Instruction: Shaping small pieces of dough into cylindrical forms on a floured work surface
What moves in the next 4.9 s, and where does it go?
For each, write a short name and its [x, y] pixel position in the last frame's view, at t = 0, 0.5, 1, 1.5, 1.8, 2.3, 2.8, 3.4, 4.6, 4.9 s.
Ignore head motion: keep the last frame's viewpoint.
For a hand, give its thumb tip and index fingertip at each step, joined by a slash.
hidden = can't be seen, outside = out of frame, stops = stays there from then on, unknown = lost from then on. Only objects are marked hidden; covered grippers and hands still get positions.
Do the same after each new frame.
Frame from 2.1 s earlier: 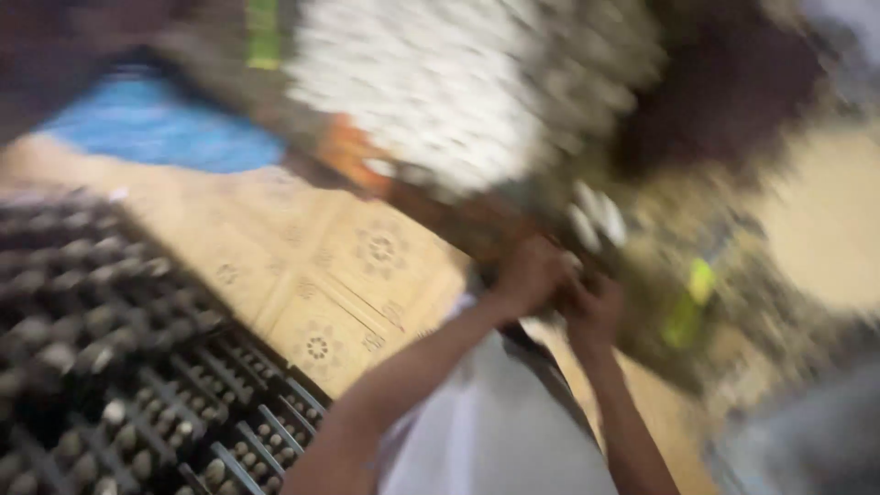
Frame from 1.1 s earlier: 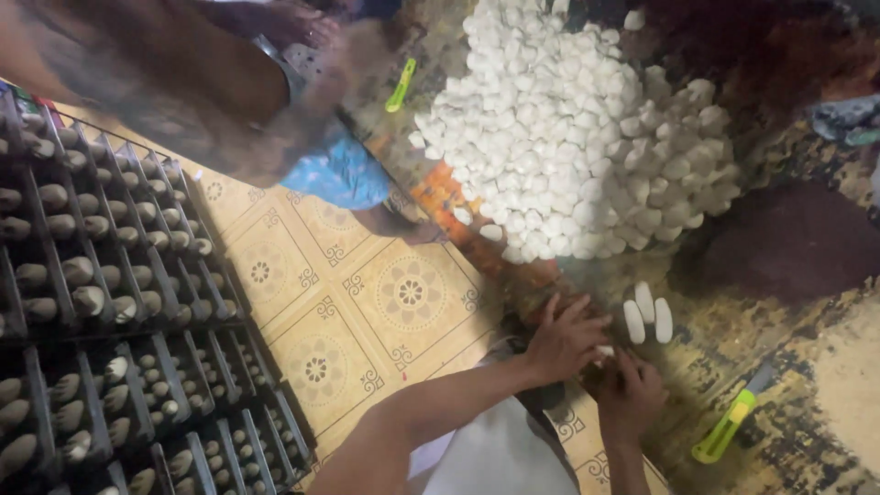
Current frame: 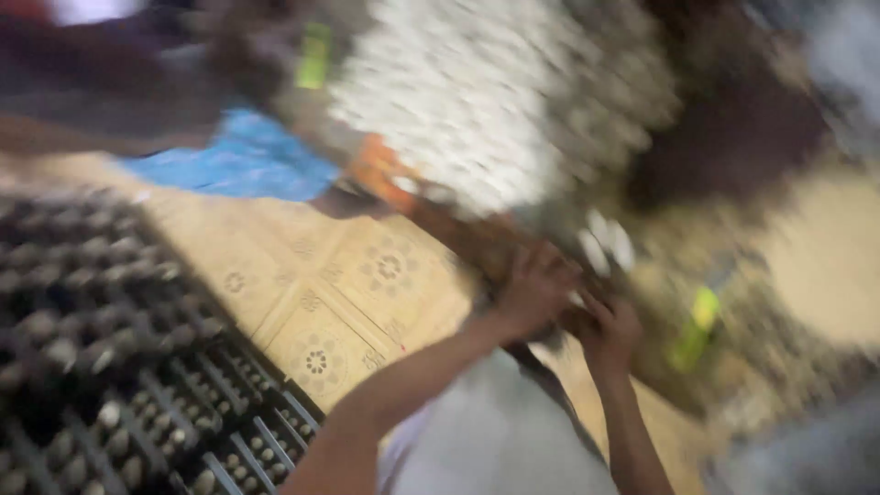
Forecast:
small white dough piece: [576, 297] [568, 298] [595, 257] stops
small white dough piece: hidden hidden hidden [526, 180] [546, 247] [571, 277] [584, 293] [576, 298] stops
left hand: [574, 296]/[582, 281] [571, 301]/[576, 290] [584, 276]/[602, 262] [551, 176]/[555, 163] [549, 256]/[564, 230] [574, 288]/[576, 267] [597, 309]/[595, 292] [567, 302]/[583, 284] [581, 302]/[584, 287] [579, 307]/[581, 289]
right hand: [576, 307]/[585, 295] [576, 304]/[580, 293] [613, 263]/[626, 262] [706, 238]/[706, 244] [708, 188]/[723, 192] [670, 233]/[676, 234] [583, 316]/[585, 301] [576, 296]/[580, 299] [581, 308]/[587, 293] [580, 311]/[585, 298]

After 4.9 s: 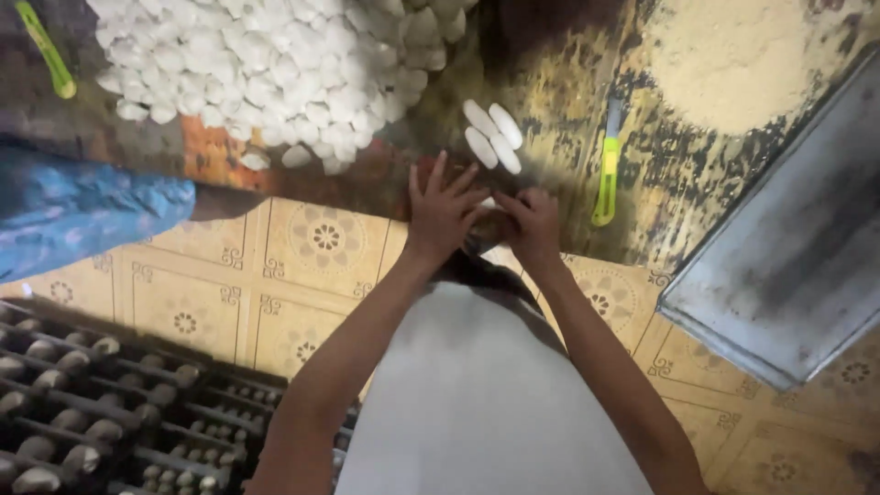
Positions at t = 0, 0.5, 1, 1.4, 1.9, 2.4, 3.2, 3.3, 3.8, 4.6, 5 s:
small white dough piece: [487, 203] [478, 198] [480, 175] stops
small white dough piece: hidden hidden hidden [423, 134] [426, 172] [444, 224] [453, 220] [454, 223] [445, 222] [458, 228] [456, 227]
left hand: [489, 211]/[486, 192] [458, 219]/[455, 187] [406, 154]/[397, 94] [420, 149]/[419, 138] [433, 181]/[430, 166] [451, 216]/[453, 215] [452, 211]/[459, 207] [454, 220]/[457, 217] [442, 224]/[444, 206] [453, 229]/[455, 202] [454, 229]/[456, 207]
right hand: [495, 212]/[494, 198] [484, 207]/[487, 200] [526, 163]/[530, 155] [617, 16]/outside [592, 38]/[583, 15] [519, 209]/[524, 193] [477, 242]/[462, 231] [478, 230]/[465, 203] [449, 219]/[445, 210] [461, 229]/[473, 224] [471, 232]/[463, 217]

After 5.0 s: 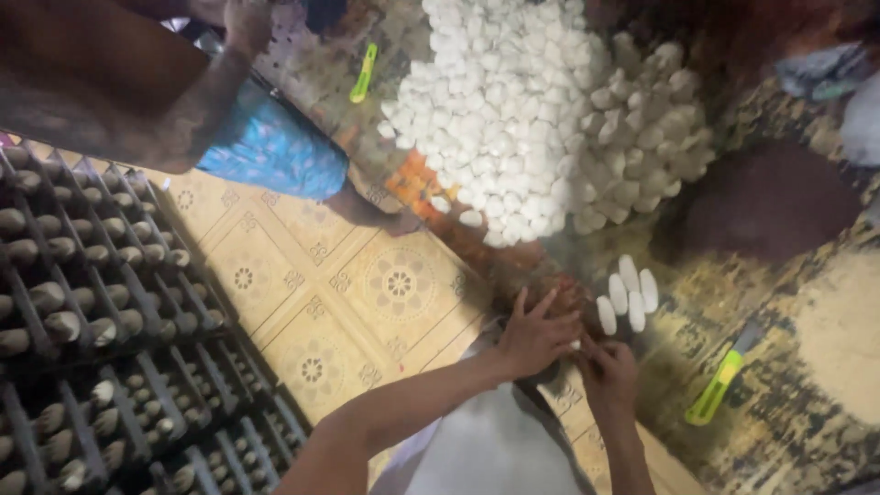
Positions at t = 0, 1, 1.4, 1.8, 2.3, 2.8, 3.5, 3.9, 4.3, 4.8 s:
green utility knife: [722, 377] [722, 377] [722, 377] [722, 377] [732, 362] [650, 351] [621, 392] [626, 354] [630, 336] [610, 376]
small white dough piece: [575, 344] [589, 345] [584, 345] [621, 311] [637, 331] [637, 331] [637, 331] hidden hidden hidden
left hand: [574, 344]/[583, 328] [585, 351]/[590, 334] [576, 349]/[587, 337] [604, 326]/[621, 317] [655, 312]/[674, 283] [651, 309]/[674, 291] [647, 318]/[667, 300] [642, 309]/[663, 293] [639, 301]/[660, 285] [629, 310]/[647, 295]
right hand: [579, 356]/[581, 340] [595, 354]/[598, 349] [582, 356]/[589, 347] [629, 328]/[639, 324] [715, 371]/[742, 383] [639, 349]/[656, 339] [609, 383]/[632, 348] [624, 344]/[646, 312] [629, 320]/[655, 288] [602, 371]/[623, 336]

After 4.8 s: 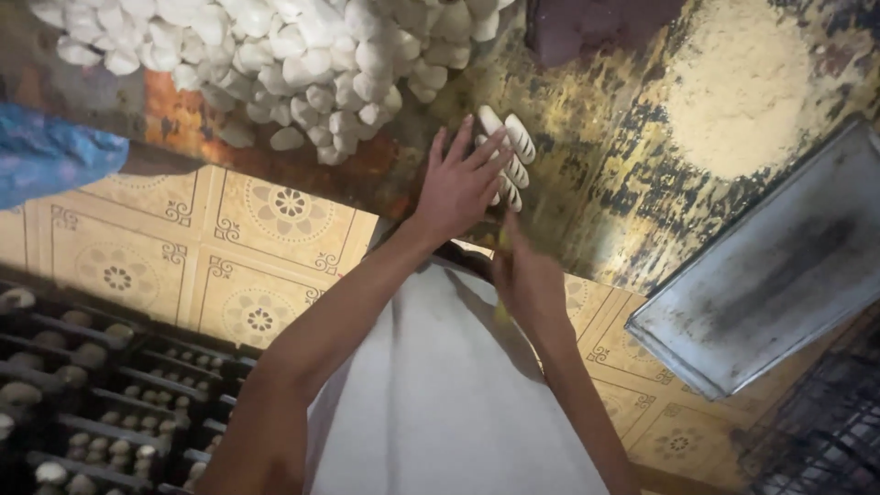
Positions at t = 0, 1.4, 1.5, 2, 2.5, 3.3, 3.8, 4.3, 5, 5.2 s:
green utility knife: [505, 254] [490, 210] [496, 221] [522, 267] [596, 190] stops
bunch of dough rolls: [506, 154] [506, 154] [506, 154] [506, 154] [505, 171] [578, 175] [724, 77] [761, 44] [835, 209] [826, 203]
left hand: [500, 179]/[514, 154] [483, 162]/[494, 131] [471, 140]/[473, 126] [474, 176]/[482, 137] [466, 171]/[516, 110] [567, 170]/[572, 94] [746, 106]/[772, 57] [772, 83]/[777, 33] [849, 200]/[847, 191] [833, 204]/[872, 188]
right hand: [494, 260]/[503, 212] [483, 197]/[496, 149] [477, 218]/[490, 168] [523, 253]/[547, 209] [491, 237]/[528, 194] [541, 218]/[598, 176] [685, 277]/[725, 257] [749, 252]/[755, 228] [802, 246]/[809, 229] [786, 243]/[785, 238]

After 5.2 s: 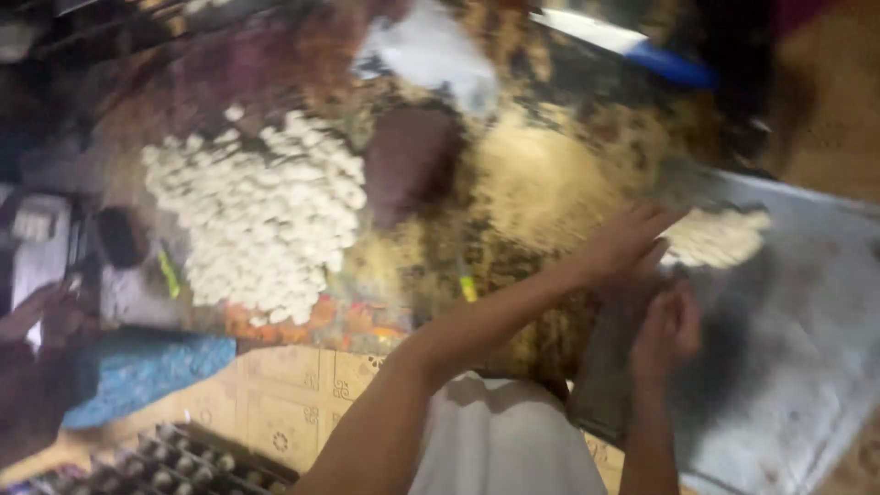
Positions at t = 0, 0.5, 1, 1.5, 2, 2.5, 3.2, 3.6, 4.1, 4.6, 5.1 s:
green utility knife: [467, 285] [470, 290] [502, 290] stops
small white dough piece: hidden hidden [358, 211] [400, 280] [400, 277] [404, 276] [424, 282] [396, 286] [431, 281] [437, 282] [433, 290]
left hand: [667, 243]/[685, 218] [354, 160]/[352, 157] [320, 209]/[320, 208] [369, 273]/[377, 261] [368, 275]/[374, 263] [364, 277]/[377, 265] [386, 294]/[393, 295] [370, 300]/[361, 320] [404, 303]/[402, 266] [407, 303]/[400, 274] [395, 303]/[399, 289]
right hand: [665, 291]/[680, 285] [471, 311]/[487, 296] [432, 245]/[437, 235] [427, 195]/[432, 184] [459, 197]/[466, 183] [406, 196]/[409, 188] [427, 283]/[441, 276] [397, 323]/[384, 303] [397, 297]/[409, 290] [407, 300]/[408, 276] [406, 309]/[423, 308]

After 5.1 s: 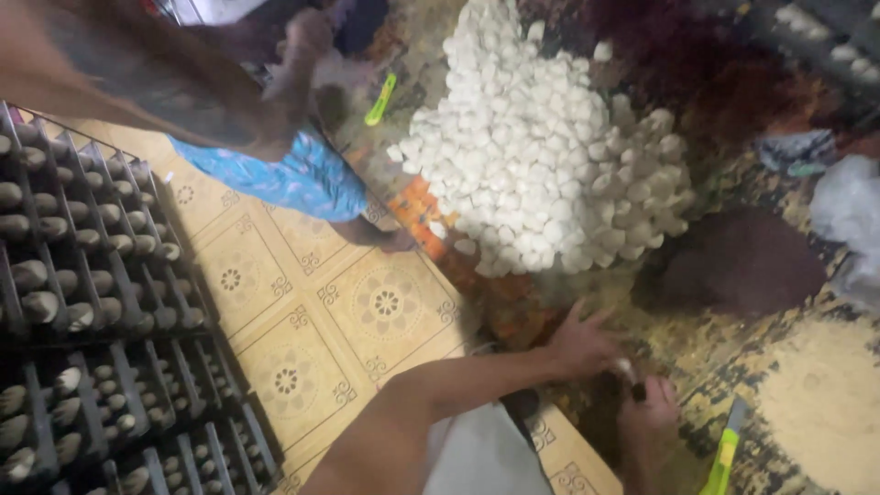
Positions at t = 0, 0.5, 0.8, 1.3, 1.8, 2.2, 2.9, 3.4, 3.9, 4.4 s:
small white dough piece: [623, 370] [616, 373] [608, 377] [624, 344] [630, 330] stops
small white dough piece: hidden hidden hidden hidden hidden [601, 318] [615, 366] [614, 373] stops
left hand: [618, 364]/[629, 355] [612, 381]/[629, 366] [607, 379]/[622, 363] [596, 346]/[608, 329] [676, 210]/[682, 207] [597, 329]/[607, 318] [619, 378]/[617, 360] [597, 375]/[622, 365] [602, 378]/[604, 368] [599, 381]/[620, 369]
right hand: [624, 379]/[639, 393] [619, 386]/[630, 378] [618, 391]/[630, 378] [633, 352]/[641, 350] [708, 325]/[712, 322] [698, 310]/[707, 307] [606, 387]/[617, 373] [604, 380]/[616, 375] [603, 388]/[613, 386] [606, 387]/[616, 373]

